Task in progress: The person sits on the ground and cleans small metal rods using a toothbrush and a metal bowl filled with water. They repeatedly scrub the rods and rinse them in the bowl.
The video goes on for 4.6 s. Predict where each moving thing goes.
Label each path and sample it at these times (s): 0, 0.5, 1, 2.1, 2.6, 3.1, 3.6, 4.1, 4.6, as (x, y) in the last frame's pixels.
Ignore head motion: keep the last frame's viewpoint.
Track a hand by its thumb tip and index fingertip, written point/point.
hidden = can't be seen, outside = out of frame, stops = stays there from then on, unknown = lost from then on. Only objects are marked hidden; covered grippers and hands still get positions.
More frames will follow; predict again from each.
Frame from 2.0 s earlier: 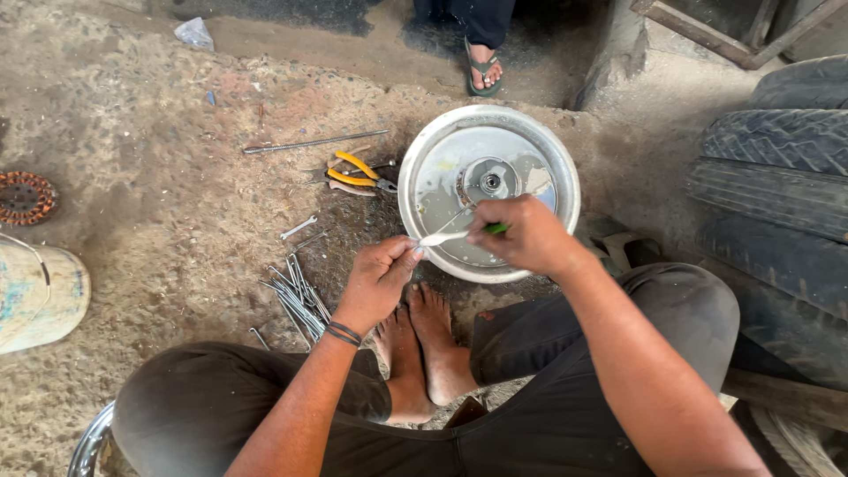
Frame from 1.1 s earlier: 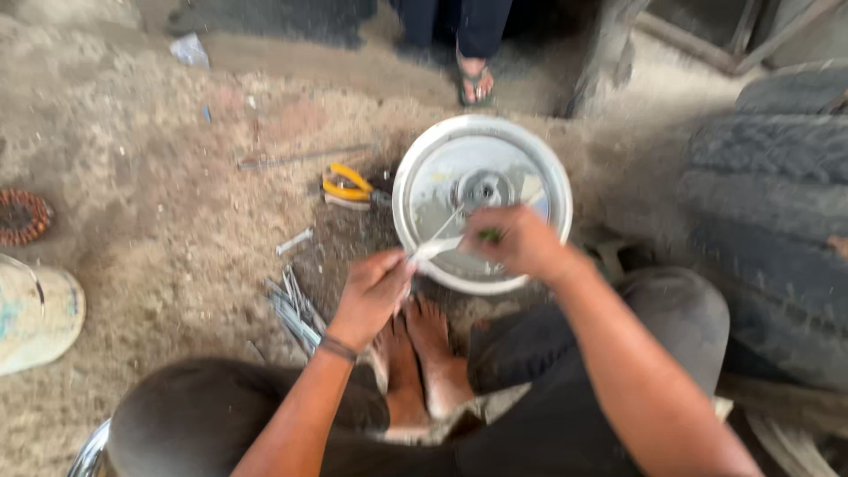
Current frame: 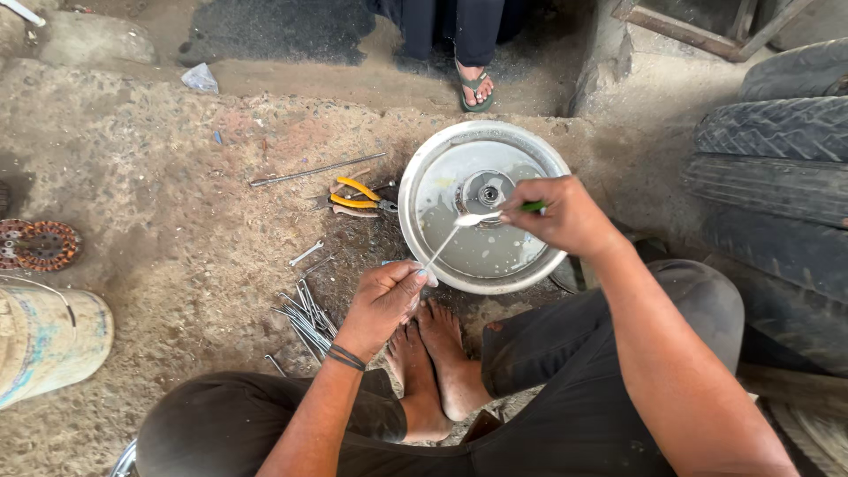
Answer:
green and white toothbrush: (507, 212) (501, 212) (475, 247) (503, 216) (508, 207) (472, 247) (448, 237) (475, 217) (464, 236)
thin metal spoke: (437, 252) (437, 249) (445, 242) (435, 244) (443, 248) (414, 259) (404, 271) (423, 258) (424, 236)
left hand: (420, 276)/(430, 284) (422, 275)/(425, 291) (420, 271)/(431, 293) (411, 268)/(414, 257) (420, 268)/(419, 267) (399, 258)/(401, 260) (406, 264)/(412, 278) (422, 282)/(424, 290) (421, 272)/(421, 281)
right hand: (490, 228)/(492, 226) (502, 226)/(507, 218) (476, 247)/(476, 242) (495, 227)/(496, 223) (496, 221)/(501, 206) (458, 261)/(467, 264) (448, 250)/(441, 241) (468, 234)/(462, 224) (467, 238)/(461, 227)

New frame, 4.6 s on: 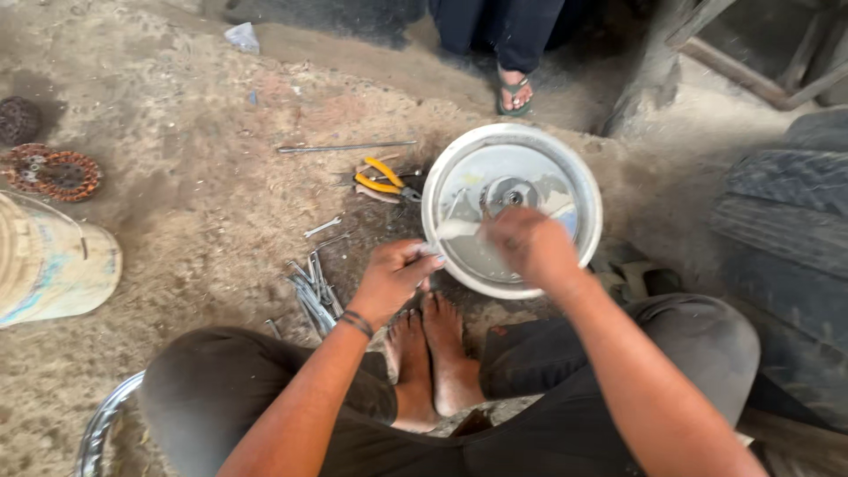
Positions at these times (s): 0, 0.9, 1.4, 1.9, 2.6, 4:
green and white toothbrush: (485, 229) (481, 202) (480, 240) (458, 248) (491, 216) (505, 221)
thin metal spoke: (444, 225) (424, 230) (441, 232) (431, 240) (442, 251) (442, 241)
left hand: (437, 261)/(435, 269) (415, 251)/(426, 265) (432, 260)/(435, 270) (424, 257)/(427, 258) (436, 275)/(445, 282) (434, 265)/(433, 277)
right hand: (487, 232)/(483, 219) (474, 216)/(471, 204) (481, 243)/(475, 233) (469, 251)/(462, 240) (485, 233)/(479, 221) (483, 231)/(483, 198)

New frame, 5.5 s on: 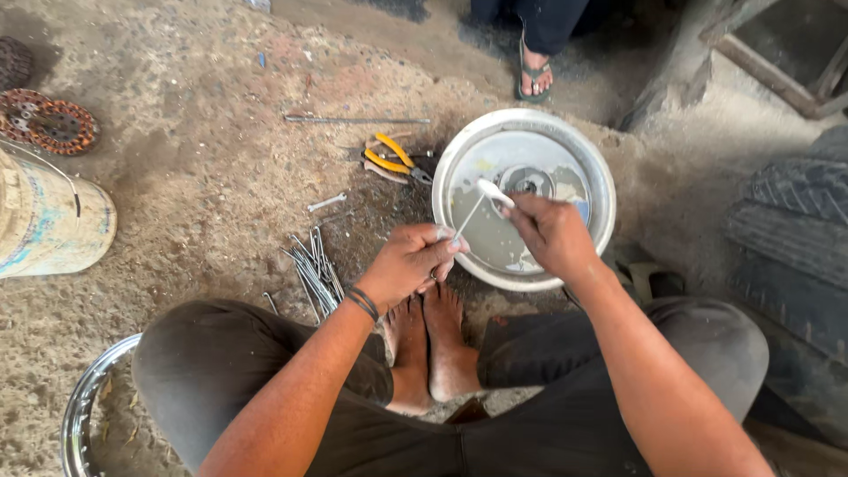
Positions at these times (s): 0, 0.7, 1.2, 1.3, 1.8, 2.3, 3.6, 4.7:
green and white toothbrush: (514, 205) (486, 242) (528, 258) (531, 253) (551, 236) (508, 225) (539, 225) (537, 216)
thin metal spoke: (462, 228) (477, 225) (457, 226) (462, 239) hidden hidden (500, 204) (476, 214)
left hand: (453, 246)/(461, 255) (454, 250)/(471, 259) (465, 231)/(465, 233) (464, 230)/(466, 230) (475, 209)/(479, 208) (484, 215)/(486, 216) (506, 197)/(509, 187) (474, 196)/(479, 173)
right hand: (504, 226)/(506, 222) (489, 243)/(490, 230) (523, 236)/(519, 240) (530, 229)/(525, 232) (532, 226)/(530, 226) (492, 226)/(498, 221) (522, 225)/(528, 229) (523, 215)/(533, 218)

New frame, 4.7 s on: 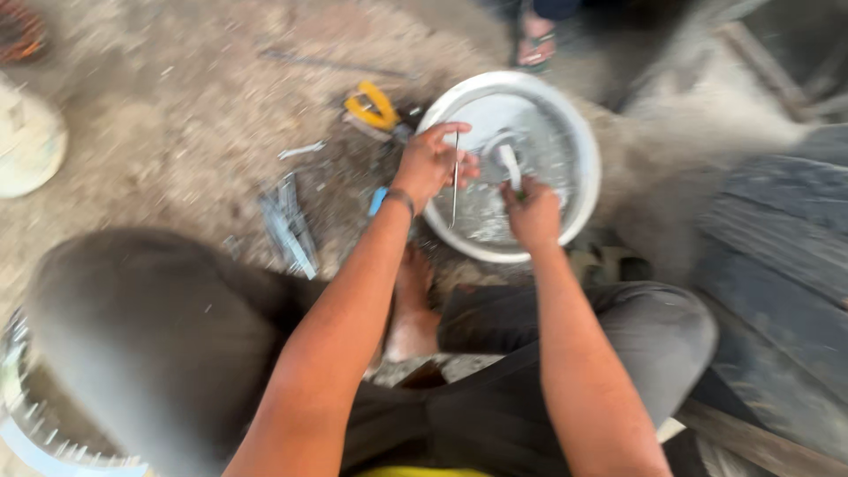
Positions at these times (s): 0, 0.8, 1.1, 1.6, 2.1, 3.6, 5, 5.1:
green and white toothbrush: (517, 186) hidden hidden (492, 195) (509, 186) (418, 216) (551, 207) (554, 205)
thin metal spoke: hidden hidden hidden (476, 191) (482, 185) (346, 127) (429, 168) (435, 189)
left hand: (456, 156)/(464, 133) (274, 223)/(271, 224) (274, 228)/(271, 228) (281, 201)/(277, 199) (392, 204)/(390, 201) (320, 161)/(331, 157) (404, 193)/(414, 201) (419, 205)/(427, 206)
right hand: (503, 183)/(512, 187) (466, 220)/(501, 211) (473, 223)/(488, 215) (477, 204)/(484, 206) (490, 191)/(485, 189) (418, 223)/(420, 209) (550, 218)/(553, 200) (553, 217)/(559, 203)

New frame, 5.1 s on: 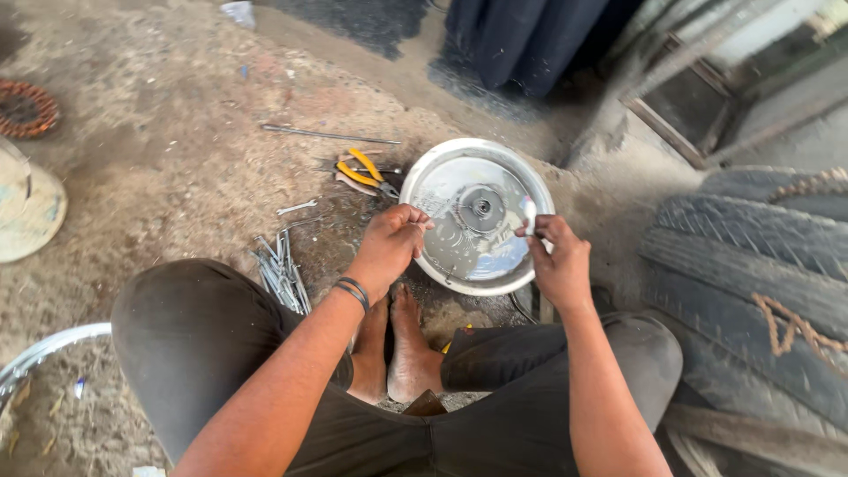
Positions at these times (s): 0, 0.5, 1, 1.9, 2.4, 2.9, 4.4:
green and white toothbrush: (531, 228) (519, 215) (532, 217) (536, 216) (523, 218) (506, 221) (533, 220)
thin metal spoke: (435, 216) (450, 221) (460, 231) (468, 231) (460, 229) (457, 231) (470, 240)
left hand: (422, 229)/(429, 230) (440, 232)/(442, 238) (446, 236)/(441, 235) (447, 236)/(441, 235) (450, 234)/(445, 231) (448, 233)/(443, 232) (456, 250)/(452, 250)
right hand: (531, 238)/(535, 226) (516, 221)/(514, 211) (523, 223)/(522, 213) (526, 221)/(526, 212) (518, 226)/(518, 214) (502, 235)/(503, 223) (522, 225)/(525, 216)

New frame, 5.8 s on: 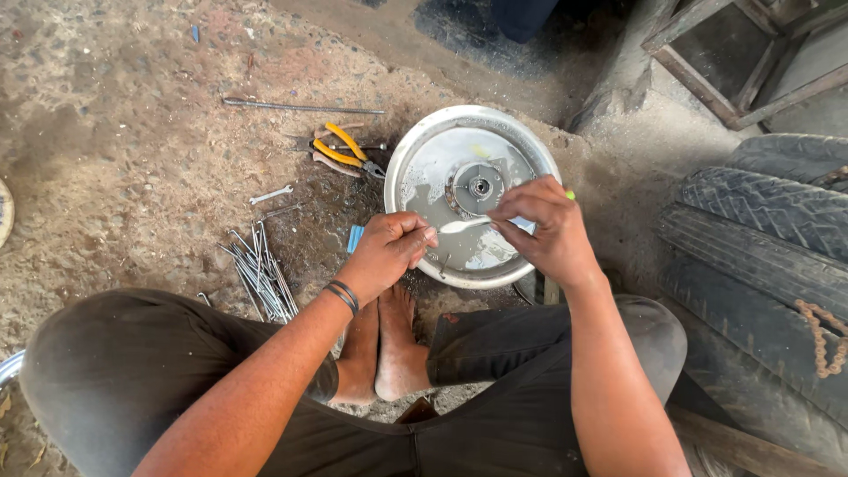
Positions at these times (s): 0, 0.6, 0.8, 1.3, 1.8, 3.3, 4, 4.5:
green and white toothbrush: (504, 216) (500, 214) (533, 206) (525, 204) (501, 214) (507, 207) (519, 198) (527, 195)
left hand: (433, 230)/(431, 247) (433, 227)/(430, 249) (431, 226)/(429, 250) (430, 234)/(427, 244) (428, 238)/(424, 234) (444, 244)/(442, 260) (441, 249)/(445, 269) (435, 240)/(443, 260)
right hand: (498, 228)/(500, 218) (494, 227)/(497, 217) (518, 212)/(522, 206) (511, 210)/(512, 201) (492, 226)/(490, 214) (495, 212)/(500, 210) (509, 206)/(513, 198) (513, 203)/(519, 194)

